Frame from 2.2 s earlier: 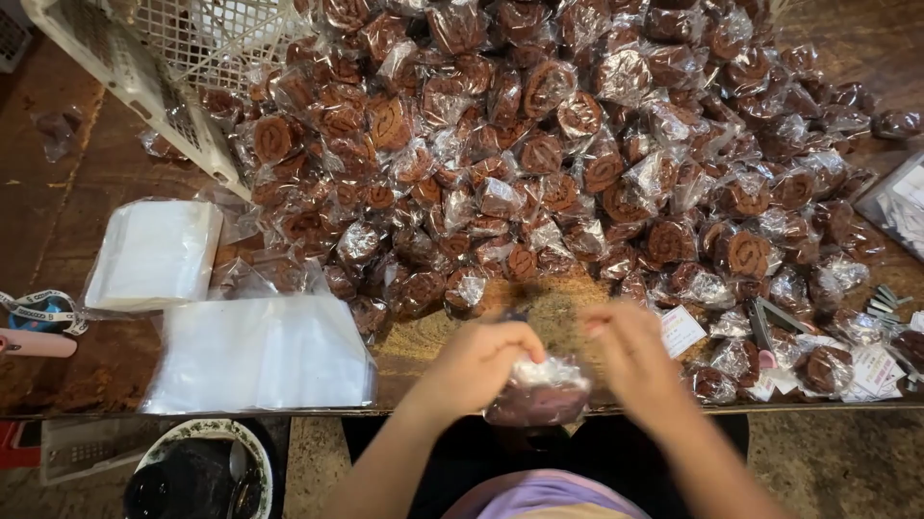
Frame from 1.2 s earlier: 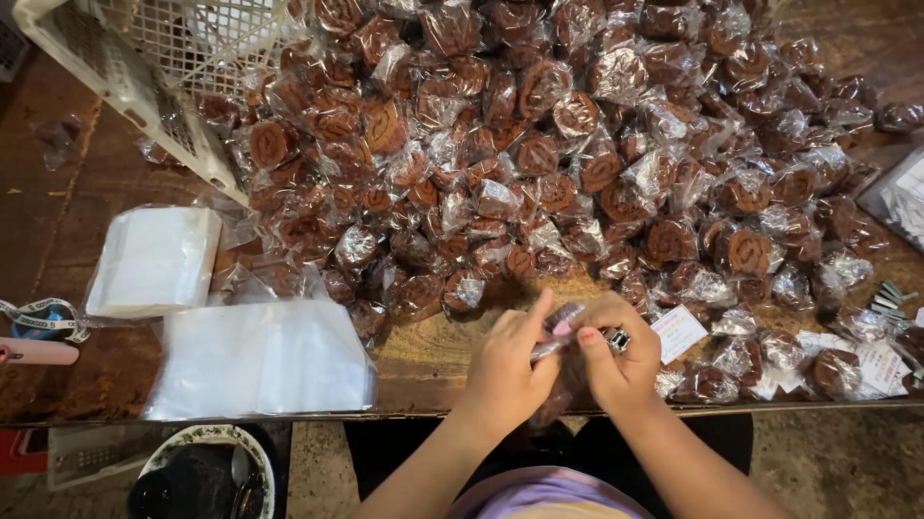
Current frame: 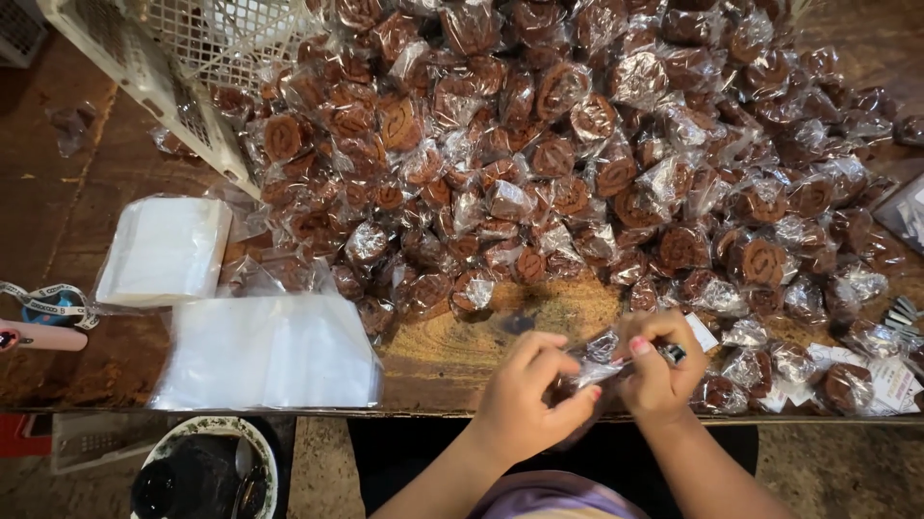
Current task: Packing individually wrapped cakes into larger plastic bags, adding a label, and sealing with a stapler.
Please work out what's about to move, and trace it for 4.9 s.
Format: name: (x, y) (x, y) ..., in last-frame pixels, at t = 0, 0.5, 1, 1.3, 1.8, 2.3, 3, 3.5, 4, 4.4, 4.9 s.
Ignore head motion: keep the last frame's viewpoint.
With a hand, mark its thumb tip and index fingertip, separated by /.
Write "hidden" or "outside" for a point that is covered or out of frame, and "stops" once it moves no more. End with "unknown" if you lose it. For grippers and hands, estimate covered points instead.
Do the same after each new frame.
small pink and metal stapler: (650, 358) (643, 374) (626, 351) (618, 340) (603, 363) stops
clear plastic packing bag: hidden hidden (318, 352) (321, 349) (395, 322) (436, 327) (441, 320) (446, 317) (438, 312) (434, 328) (437, 348)
wrapped chocolate roll cake: hidden hidden (638, 298) (631, 298) (619, 299) (552, 320) (509, 334) (511, 331) (507, 338) hidden hidden
left hand: (590, 391)/(576, 360) (567, 379)/(568, 374) (369, 358)/(346, 363) (321, 356)/(330, 360) (429, 365)/(450, 324) (509, 386)/(517, 337) (525, 379)/(538, 328) (528, 381)/(540, 351) (541, 390)/(537, 347) (544, 386)/(533, 325) (560, 376)/(547, 307)
right hand: (633, 344)/(632, 354) (647, 379)/(580, 343) (854, 257)/(853, 244) (616, 335)/(611, 331) (607, 309)/(613, 289) (543, 328)/(547, 294) (580, 359)/(563, 356) (667, 295)/(668, 278) (618, 320)/(619, 278) (538, 347)/(532, 319) (534, 354)/(525, 344)

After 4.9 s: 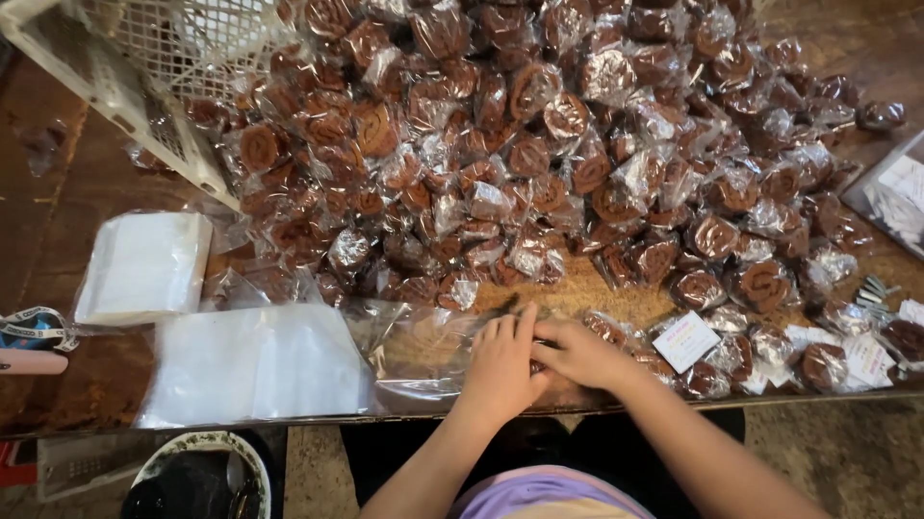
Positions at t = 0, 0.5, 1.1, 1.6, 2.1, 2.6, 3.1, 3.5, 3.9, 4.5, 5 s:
clear plastic packing bag: (426, 353) (420, 317) (425, 320) (434, 330) (487, 362) (516, 373) (516, 372) (514, 370) (517, 366) stops
wrapped chocolate roll cake: (655, 259) (655, 264) (523, 311) (519, 368) hidden hidden hidden hidden hidden hidden hidden
left hand: (548, 375)/(533, 308) (533, 363)/(553, 334) (525, 404)/(531, 382) (492, 403)/(508, 352) (552, 460)/(597, 435) (505, 365)/(495, 318) (506, 361)/(502, 313) (498, 334)/(493, 295) (510, 341)/(506, 301) (517, 346)/(516, 304) (501, 348)/(511, 306)
right hand: (522, 354)/(513, 345) (653, 294)/(660, 272) (527, 328)/(522, 295) (513, 366)/(505, 342) (488, 372)/(496, 328) (521, 406)/(535, 380) (507, 401)/(501, 375) (497, 401)/(524, 340) (496, 396)/(513, 323) (511, 379)/(515, 369) (498, 388)/(510, 325)

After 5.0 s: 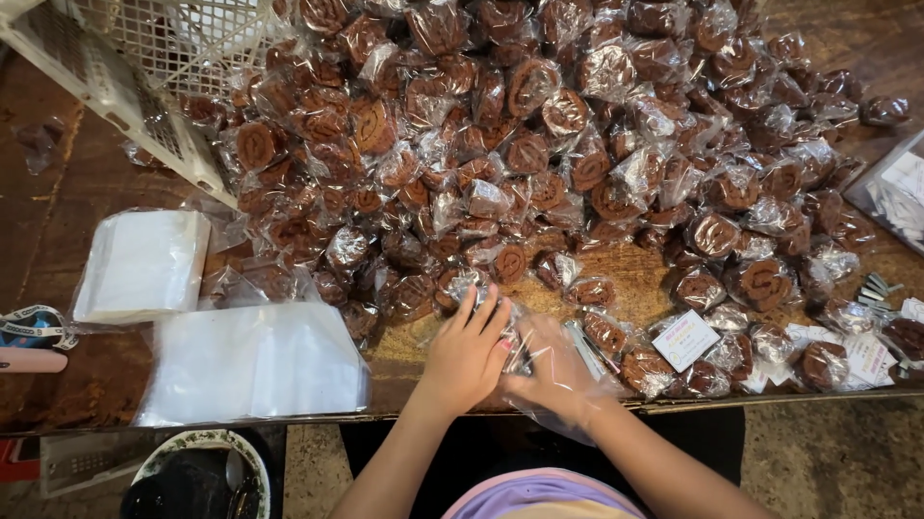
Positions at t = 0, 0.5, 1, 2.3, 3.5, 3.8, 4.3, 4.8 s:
clear plastic packing bag: (517, 360) (512, 364) (514, 366) (434, 352) (427, 346) (434, 352) (441, 355) (450, 357)
wrapped chocolate roll cake: (591, 291) (591, 291) (591, 291) (595, 286) (633, 280) stops
wrapped chocolate roll cake: (645, 372) (645, 372) (645, 372) (645, 372) (639, 366) (650, 352) (551, 375) (460, 357)
left hand: (499, 345)/(509, 302) (460, 367)/(465, 314) (497, 346)/(485, 303) (529, 374)/(511, 364) (494, 379)/(504, 375) (506, 384)/(516, 379) (515, 404)/(524, 333) (535, 441)/(571, 384)
right hand: (496, 385)/(509, 322) (505, 397)/(516, 339) (502, 390)/(506, 332) (588, 298)/(592, 284) (625, 393)/(633, 347) (640, 360)/(644, 321) (555, 357)/(542, 358) (462, 374)/(448, 342)

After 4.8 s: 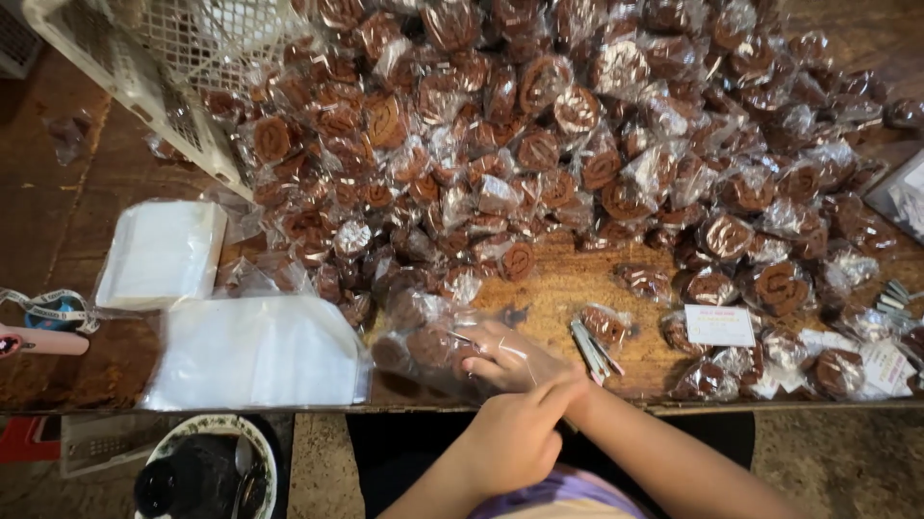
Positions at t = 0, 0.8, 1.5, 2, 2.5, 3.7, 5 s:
clear plastic packing bag: (455, 350) (447, 344) (471, 364) (468, 347) (460, 341) (470, 342) (467, 349)
wrapped chocolate roll cake: (465, 350) (481, 367) (497, 382) hidden hidden hidden hidden
wrapped chocolate roll cake: (709, 285) (709, 285) (709, 285) (709, 285) (696, 281) (511, 326) hidden
left hand: (537, 435)/(574, 379) (419, 315)/(414, 300) (480, 352)/(461, 306) (510, 368)/(502, 322) (550, 394)/(542, 401) (560, 389)/(571, 328) (515, 372)/(494, 314)
right hand: (467, 367)/(454, 336) (471, 355)/(459, 321) (505, 380)/(489, 347) (643, 309)/(632, 303) (683, 281)/(700, 302) (534, 336)/(534, 319) (670, 340)/(687, 350)

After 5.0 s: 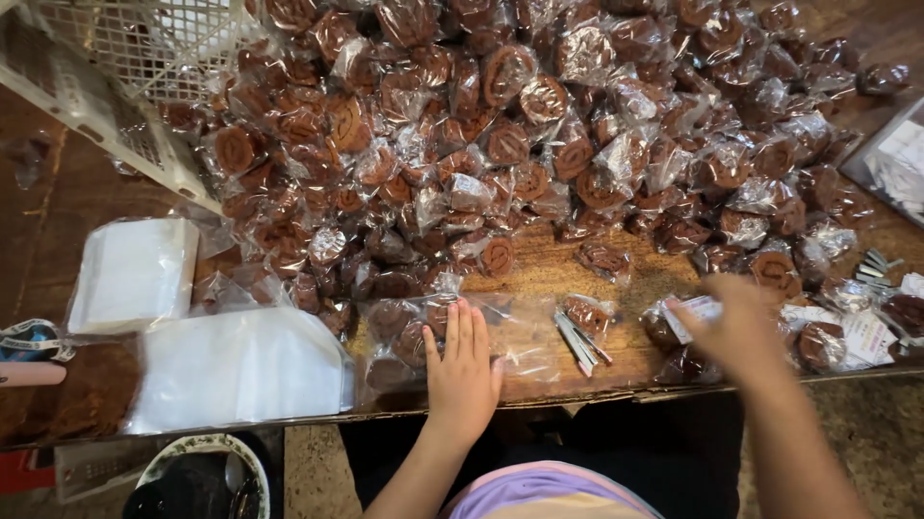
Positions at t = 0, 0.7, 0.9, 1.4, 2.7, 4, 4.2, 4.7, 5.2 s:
small pink and metal stapler: (580, 342) (580, 342) (580, 342) (580, 342) (580, 342) (580, 342) (580, 342) (580, 342) (586, 309)
clear plastic packing bag: (455, 346) (454, 348) (456, 344) (451, 341) (451, 336) (533, 366) (526, 375) (519, 350) (530, 345)
white printed paper label: (693, 314) (666, 290) (566, 352) (504, 355) (427, 342) hidden hidden hidden hidden
left hand: (505, 365)/(479, 309) (460, 346)/(432, 300) (479, 358)/(451, 305) (475, 394)/(458, 324) (490, 360)/(488, 335) (528, 366)/(517, 368) (517, 364)/(504, 358) (503, 350)/(506, 307) (520, 349)/(525, 328)
right hand: (657, 323)/(674, 332) (696, 305)/(689, 294) (605, 340)/(600, 338) (538, 344)/(528, 342) (522, 380)/(519, 383) (528, 333)/(535, 331) (523, 363)/(525, 372) (546, 293)/(541, 306) (597, 327)/(594, 316)

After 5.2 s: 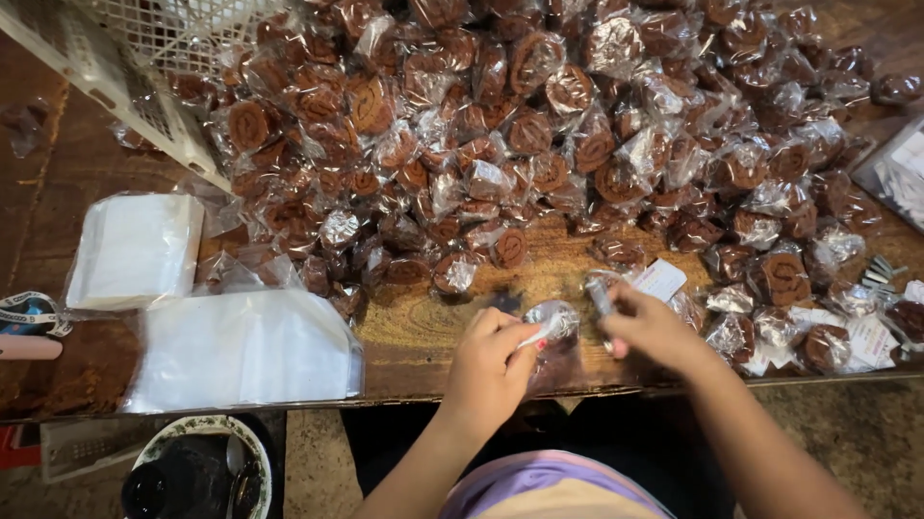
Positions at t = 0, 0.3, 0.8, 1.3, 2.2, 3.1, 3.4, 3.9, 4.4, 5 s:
small pink and metal stapler: (603, 310) (631, 337) (610, 337) (617, 342) (581, 355) stops
clear plastic packing bag: (546, 343) (571, 342) (571, 351) (578, 357) hidden hidden hidden hidden hidden hidden
clear plastic packing bag: hidden hidden hidden hidden (336, 339) (408, 343) (416, 334) (438, 336) (425, 317) (429, 310)
wrapped chocolate roll cake: hidden hidden hidden hidden hidden (608, 202) (542, 316) (525, 358) (493, 328) (497, 324)
wrapped chocolate roll cake: hidden hidden hidden hidden hidden hidden (532, 278) (532, 278) (520, 282) (555, 314)
left hand: (535, 347)/(541, 327) (559, 348)/(555, 290) (573, 368)/(564, 360) (548, 367)/(555, 351) (402, 365)/(408, 350) (476, 372)/(485, 366) (475, 368)/(484, 337) (496, 376)/(503, 317) (504, 366)/(510, 325) (505, 357)/(510, 321)
right hand: (608, 329)/(605, 319) (601, 319)/(594, 337) (601, 324)/(586, 348) (624, 355)/(581, 330) (619, 277)/(616, 274) (603, 220)/(604, 192) (534, 335)/(540, 305) (521, 336)/(512, 353) (528, 316)/(510, 300) (537, 325)/(553, 319)

